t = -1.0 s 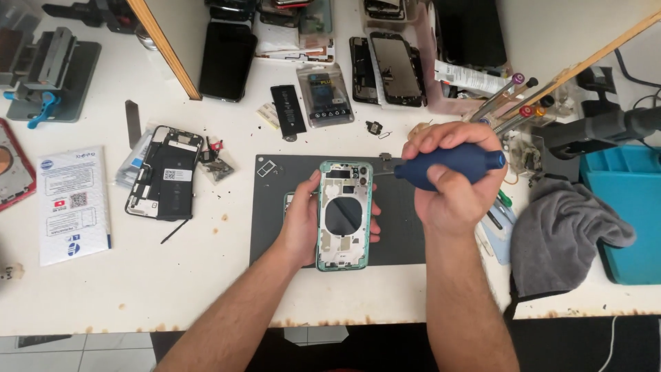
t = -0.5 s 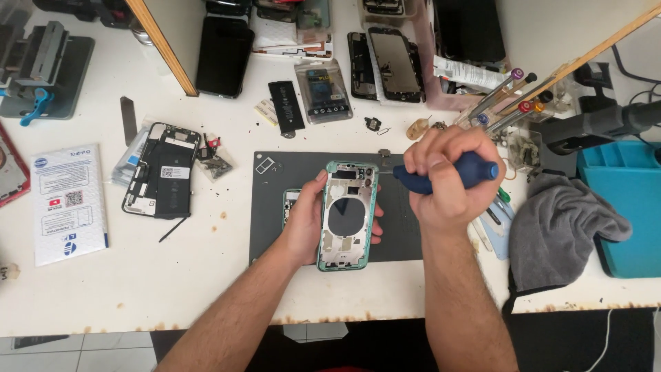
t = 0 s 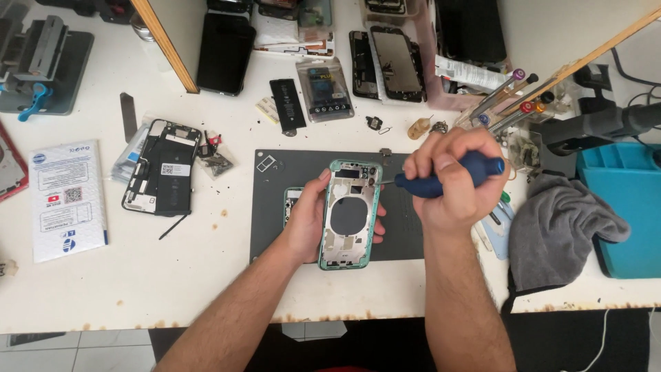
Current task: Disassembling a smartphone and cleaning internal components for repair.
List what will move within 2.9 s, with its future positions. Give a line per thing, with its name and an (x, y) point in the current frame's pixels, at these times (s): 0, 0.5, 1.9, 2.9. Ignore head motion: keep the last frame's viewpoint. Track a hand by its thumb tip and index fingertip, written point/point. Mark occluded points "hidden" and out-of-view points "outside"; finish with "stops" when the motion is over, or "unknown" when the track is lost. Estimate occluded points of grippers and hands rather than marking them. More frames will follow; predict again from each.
blue rubber air blower: (450, 177) (453, 175) (459, 192) (464, 190)
right hand: (437, 158)/(450, 164) (439, 157)/(452, 161) (447, 173)/(454, 173) (455, 172)/(470, 180)

